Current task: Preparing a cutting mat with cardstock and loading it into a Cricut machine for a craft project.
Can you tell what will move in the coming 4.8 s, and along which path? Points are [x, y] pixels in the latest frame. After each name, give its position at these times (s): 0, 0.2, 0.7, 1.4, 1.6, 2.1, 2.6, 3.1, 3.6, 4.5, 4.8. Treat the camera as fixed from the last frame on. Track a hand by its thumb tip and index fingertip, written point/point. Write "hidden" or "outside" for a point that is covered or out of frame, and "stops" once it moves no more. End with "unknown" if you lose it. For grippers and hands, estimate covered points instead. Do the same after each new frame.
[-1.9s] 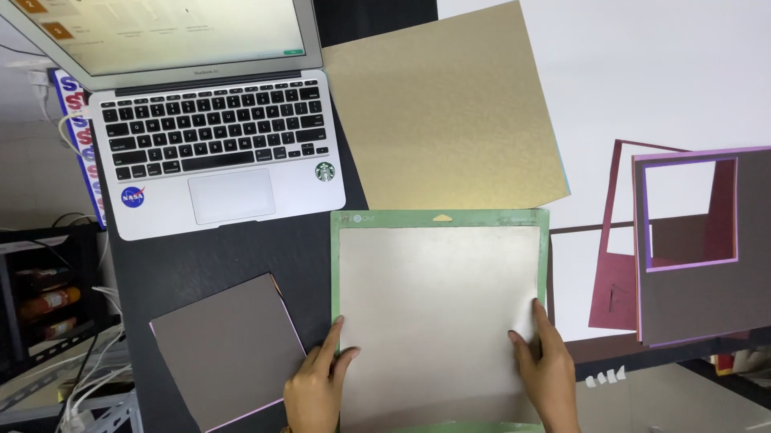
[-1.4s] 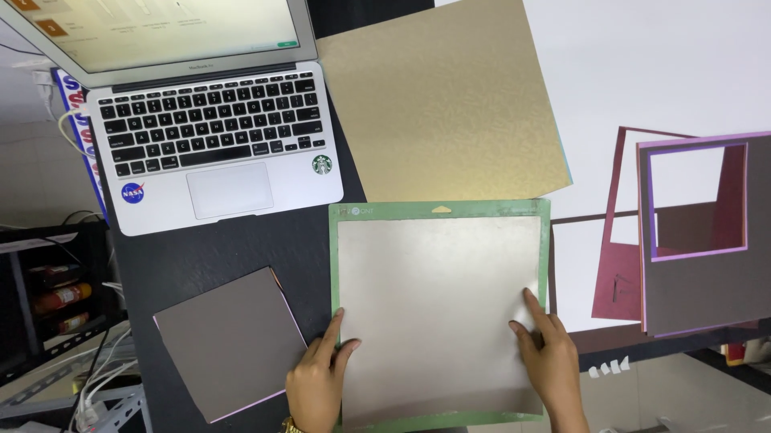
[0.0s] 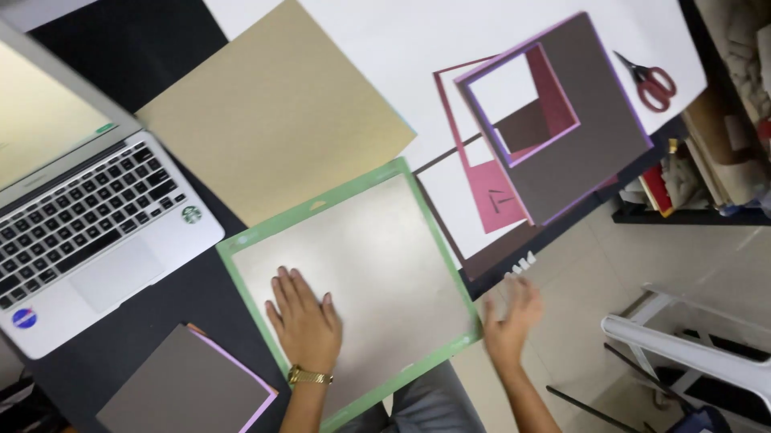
small piece of white tape: [531, 257] [531, 257] [518, 232] [399, 172] stops
small piece of white tape: [524, 263] [524, 263] [524, 263] [524, 263] [524, 263] [524, 263] [524, 263] [501, 312] [473, 327] stops
left hand: [325, 295]/[292, 270] [352, 283]/[302, 261] [426, 217]/[398, 187] [426, 214]/[398, 183] [426, 214]/[399, 184] [424, 220]/[394, 187] [417, 236]/[405, 202] [467, 313]/[433, 258] [467, 317]/[433, 257] [464, 310]/[431, 259] [380, 300]/[354, 264]
right hand: [484, 296]/[499, 276] [543, 272]/[538, 273] [515, 234]/[516, 235] [400, 172]/[407, 175] [400, 174]/[414, 171] [396, 176]/[416, 151] [545, 265]/[546, 267] [502, 311]/[502, 308] [473, 331]/[473, 328] [519, 288]/[514, 289] [520, 272]/[518, 272]

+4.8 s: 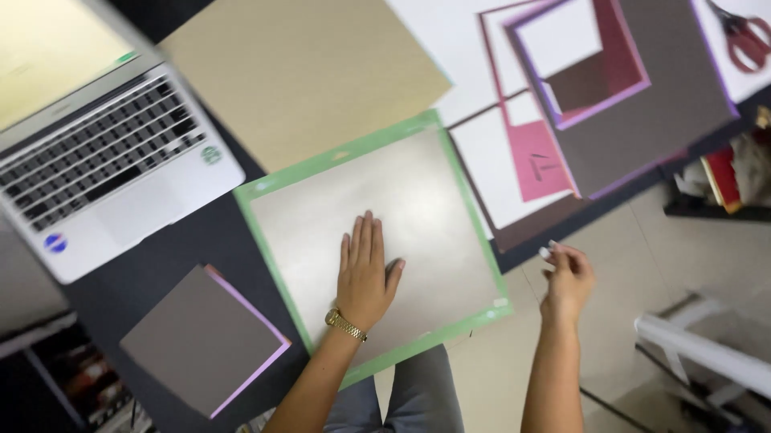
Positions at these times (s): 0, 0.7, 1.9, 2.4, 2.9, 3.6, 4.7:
green cutting mat with silver cardstock: [375, 247] [375, 247] [360, 257] [367, 252] [391, 243] [415, 178] [416, 180]
small piece of white tape: [553, 245] [240, 205] [259, 191] stops
small piece of white tape: [543, 253] [543, 253] hidden [538, 254] [594, 271] [427, 320] [423, 314]
left hand: [402, 260]/[378, 221] [325, 241]/[289, 216] [321, 245]/[284, 219] [311, 297]/[259, 266] [297, 283]/[293, 261] [409, 285]/[405, 239] [390, 270]/[390, 229]
right hand: [559, 248]/[556, 248] [252, 201]/[247, 200] [444, 212]/[452, 206] [547, 252]/[540, 261] [597, 274]/[593, 277] [430, 319]/[431, 321] [421, 318]/[414, 332]

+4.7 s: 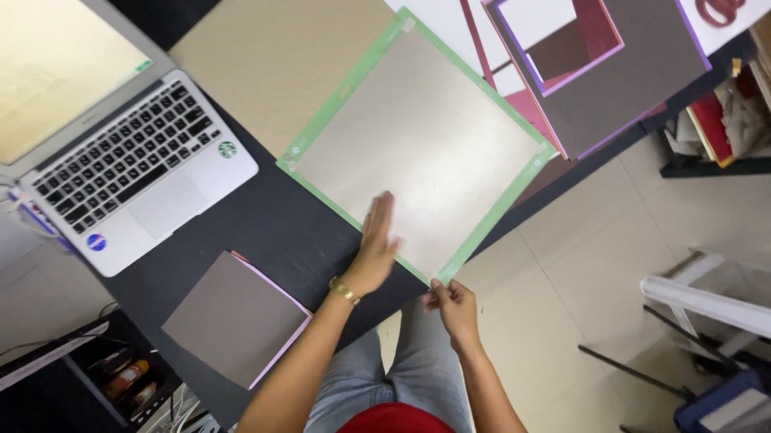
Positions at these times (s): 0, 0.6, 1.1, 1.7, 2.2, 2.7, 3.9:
green cutting mat with silver cardstock: [417, 154] [457, 220] [421, 154] [359, 357] outside outside outside
small piece of white tape: [435, 279] outside stops
left hand: [402, 235]/[397, 202] [556, 390]/[553, 249] [394, 232]/[378, 228] outside outside outside outside
right hand: [433, 283]/[428, 296] [557, 274]/[553, 185] [489, 118]/[505, 96] [400, 236]/[396, 239] outside outside outside

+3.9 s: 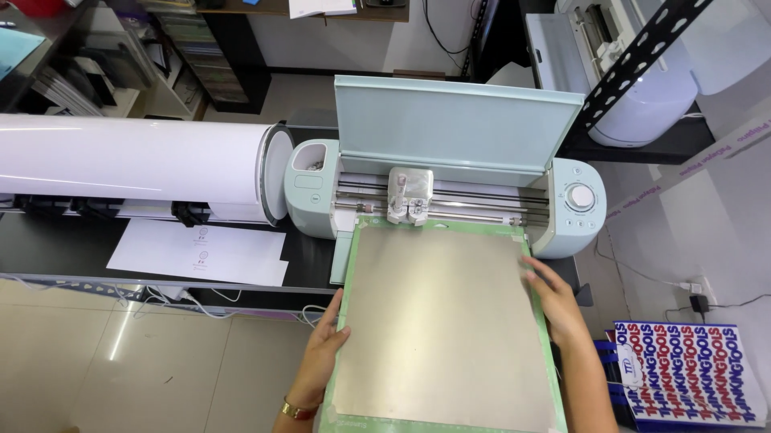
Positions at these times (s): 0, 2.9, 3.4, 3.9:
right hand: [528, 276]/[521, 260] [537, 256]/[571, 232] [529, 263]/[573, 232] [524, 264]/[569, 231]

